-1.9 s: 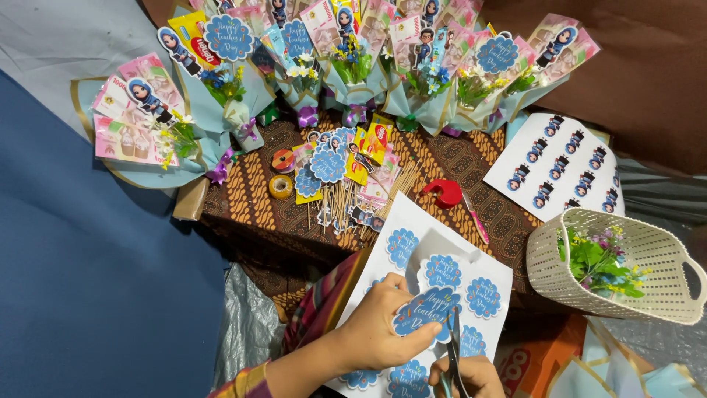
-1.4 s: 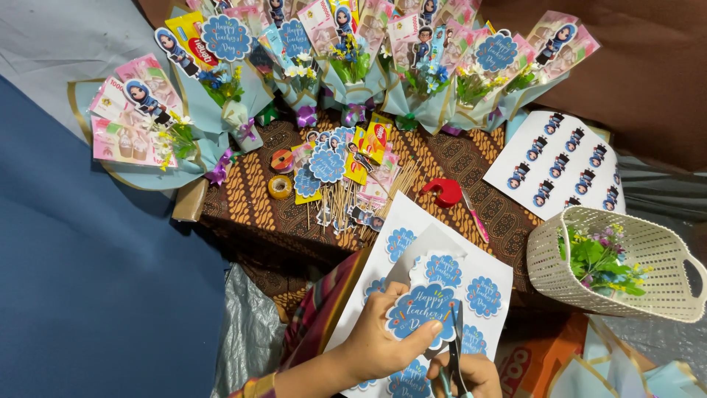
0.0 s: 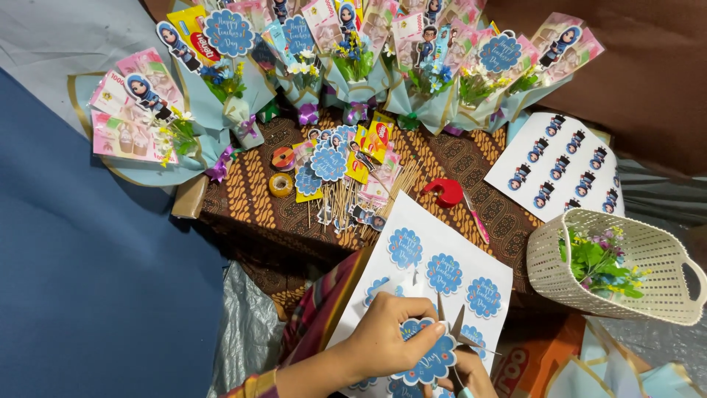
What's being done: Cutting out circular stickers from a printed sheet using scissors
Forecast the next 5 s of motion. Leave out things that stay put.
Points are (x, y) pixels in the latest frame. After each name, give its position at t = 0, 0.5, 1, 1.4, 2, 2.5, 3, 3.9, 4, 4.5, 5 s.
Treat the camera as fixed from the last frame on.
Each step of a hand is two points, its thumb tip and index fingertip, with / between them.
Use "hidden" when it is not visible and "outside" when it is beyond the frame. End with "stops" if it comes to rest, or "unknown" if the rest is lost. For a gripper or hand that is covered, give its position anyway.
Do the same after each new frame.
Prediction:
blue scalloped sticker cutout: (425, 352) (428, 353) (426, 358) (425, 358) (410, 354) (397, 338) (405, 342) (406, 343) (405, 342) (411, 328) (399, 327)
left hand: (436, 328)/(430, 337) (438, 332)/(429, 344) (436, 332)/(430, 344) (435, 333)/(432, 343) (431, 334)/(423, 339) (427, 330)/(413, 325) (432, 327)/(424, 326) (432, 329)/(426, 329) (434, 330)/(426, 330) (427, 330)/(427, 315) (419, 318)/(421, 316)
right hand: (432, 377)/(442, 389) (424, 382)/(424, 380) (425, 384)/(432, 367) (437, 384)/(435, 390) (443, 386)/(435, 385) (441, 390)/(439, 389) (433, 384)/(434, 393) (441, 383)/(433, 384) (436, 386)/(437, 389) (441, 381)/(434, 366) (439, 392)/(436, 382)

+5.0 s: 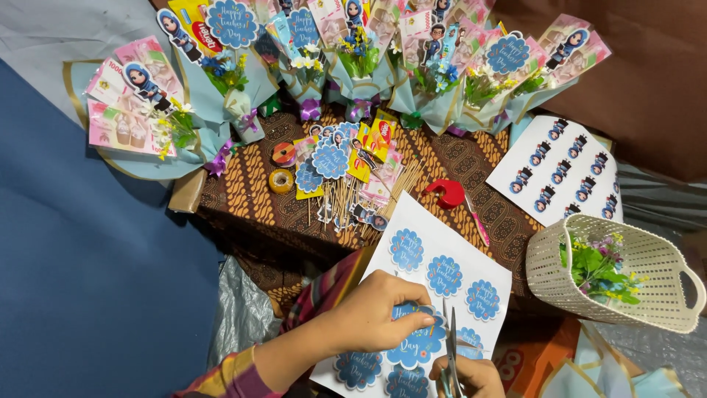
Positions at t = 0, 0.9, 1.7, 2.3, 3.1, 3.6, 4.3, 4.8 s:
scissors with light blue handles: (452, 356) (505, 345) (464, 332) (521, 350) (520, 331) (556, 341) (566, 370) (459, 381)
blue scalloped sticker cutout: (414, 336) (452, 326) (400, 340) (352, 191) (351, 150) stops
white sheet of blue Teachers' Day stickers: (423, 308) (423, 308) (423, 308) (423, 308) (454, 295) (476, 292) (484, 252) (488, 213)
left hand: (423, 321)/(425, 319) (439, 314)/(442, 304) (393, 317)/(396, 317) (340, 201)/(322, 195) (369, 290)/(374, 272) (322, 301)/(384, 257) (393, 308)/(397, 296) (397, 281)/(396, 254)
right hand: (437, 393)/(435, 383) (462, 349)/(480, 318) (427, 347)/(446, 324) (458, 352)/(473, 336) (499, 323)/(523, 314) (524, 329)/(548, 319) (540, 352)/(562, 347) (437, 389)/(447, 359)

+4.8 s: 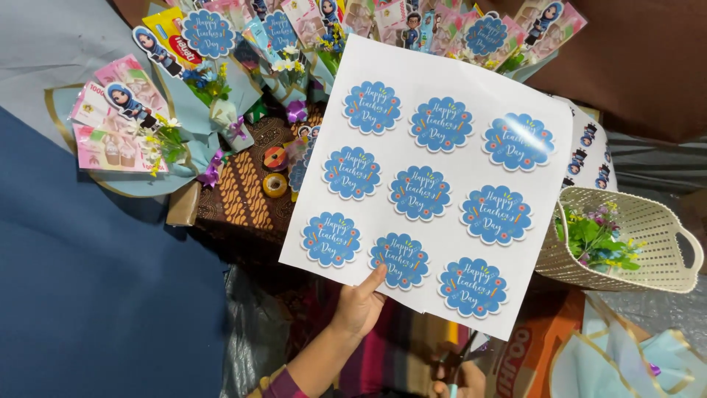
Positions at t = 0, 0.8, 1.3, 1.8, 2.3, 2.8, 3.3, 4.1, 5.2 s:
scissors with light blue handles: (458, 365) (430, 338) (432, 338) (431, 338) (437, 335) (444, 341) (447, 343) hidden (448, 358)
white sheet of blue Teachers' Day stickers: (422, 188) (419, 186) (423, 190) (421, 191) (426, 199) (440, 210) (440, 213) (385, 163) (405, 209)
left hand: (383, 271)/(381, 244) (393, 285)/(390, 261) (393, 291)/(393, 266) (392, 292)/(389, 266) (395, 299)/(391, 273) (400, 306)/(402, 287) (403, 312)/(406, 297) (323, 225)/(315, 201) (357, 227)/(365, 215)
right hand: (437, 375)/(446, 345) (407, 373)/(408, 342) (410, 372)/(408, 344) (407, 369)/(413, 355) (425, 373)/(410, 343) (424, 374)/(420, 356) (423, 360)/(423, 349) unknown

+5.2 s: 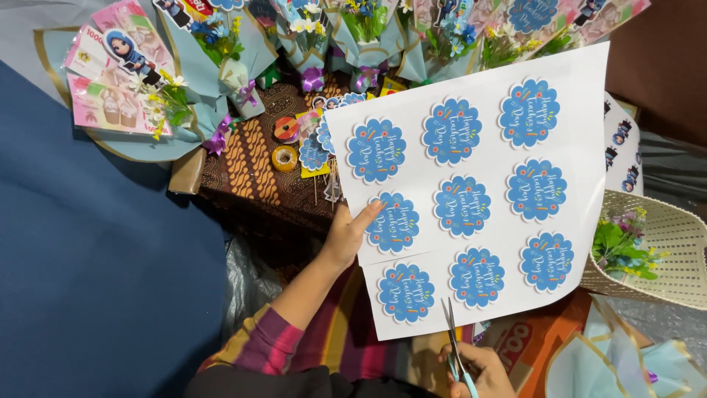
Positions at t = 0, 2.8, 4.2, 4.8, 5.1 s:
scissors with light blue handles: (455, 348) (445, 338) (516, 313) (485, 313) (464, 334)
white sheet of blue Teachers' Day stickers: (466, 202) (484, 241) (399, 260) stops
white paper square with blue sticker: hidden (401, 332) (463, 294) (424, 258) (421, 267)
left hand: (377, 207)/(385, 195) (396, 235)/(404, 227) (361, 394)/(382, 397) (418, 263)/(424, 262) (412, 272)/(419, 233)
right hand: (448, 386)/(441, 364) (434, 384)/(433, 343) (482, 324)/(492, 301) (462, 357)/(474, 299) (444, 353)/(447, 327)

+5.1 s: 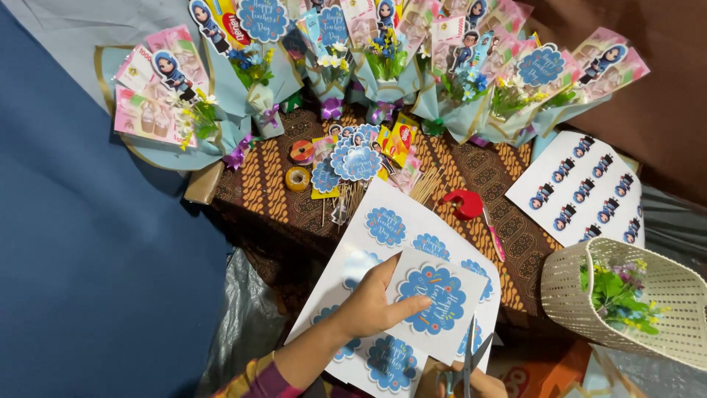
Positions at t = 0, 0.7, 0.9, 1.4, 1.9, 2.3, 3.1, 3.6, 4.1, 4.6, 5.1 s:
scissors with light blue handles: (467, 370) (470, 370) (470, 369) (467, 368) (465, 367) (448, 360) (456, 370) (455, 371) stops
white paper square with blue sticker: (431, 300) (437, 327) (435, 326) (431, 324) (451, 312) (433, 305) (434, 320) (436, 322) (436, 327) stops
left hand: (422, 305)/(431, 267) (424, 325)/(422, 321) (425, 317)/(425, 316) (426, 314)/(425, 310) (424, 328)/(428, 297) (433, 334)/(438, 318) (438, 351)/(439, 321) (438, 354)/(440, 323) (442, 359)/(438, 318) (440, 359)/(435, 314) (440, 359)/(439, 327)
right hand: (446, 389)/(450, 363) outside/(450, 363) outside/(449, 365) outside/(446, 390) outside/(443, 391) (428, 397)/(431, 350) outside/(424, 378) outside/(426, 379) outside/(429, 363) outside/(425, 371) (442, 386)/(429, 390)

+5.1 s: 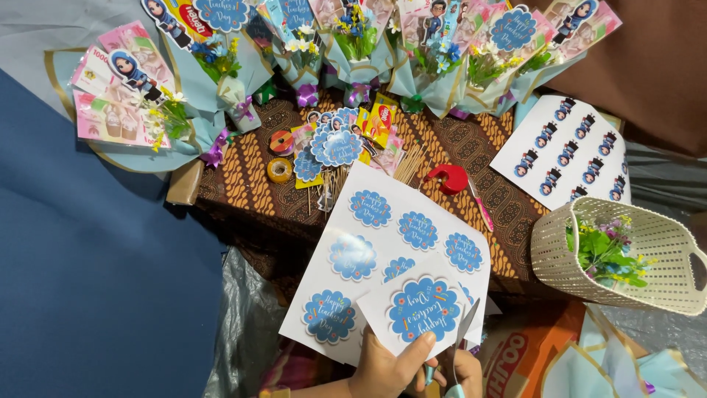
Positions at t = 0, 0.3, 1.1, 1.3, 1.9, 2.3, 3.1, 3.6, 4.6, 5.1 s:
white paper square with blue sticker: (423, 311) (423, 311) (424, 312) (425, 312) (426, 311) (427, 309) (428, 331) (410, 333) (429, 336) (429, 341)
left hand: (427, 340)/(425, 309) (427, 342)/(425, 309) (426, 345)/(429, 317) (425, 345)/(434, 321) (422, 344)/(426, 321) (409, 323)/(408, 269) (422, 318)/(426, 305) (409, 317)/(410, 314) (420, 322)/(420, 318) (419, 325)/(417, 329)
right hand: (436, 366)/(424, 372) (442, 370)/(428, 374) (430, 377)/(426, 371) (440, 371)/(435, 379) (453, 381)/(441, 371) (451, 383)/(443, 373) (441, 373)/(449, 382) (435, 385)/(440, 392) unknown

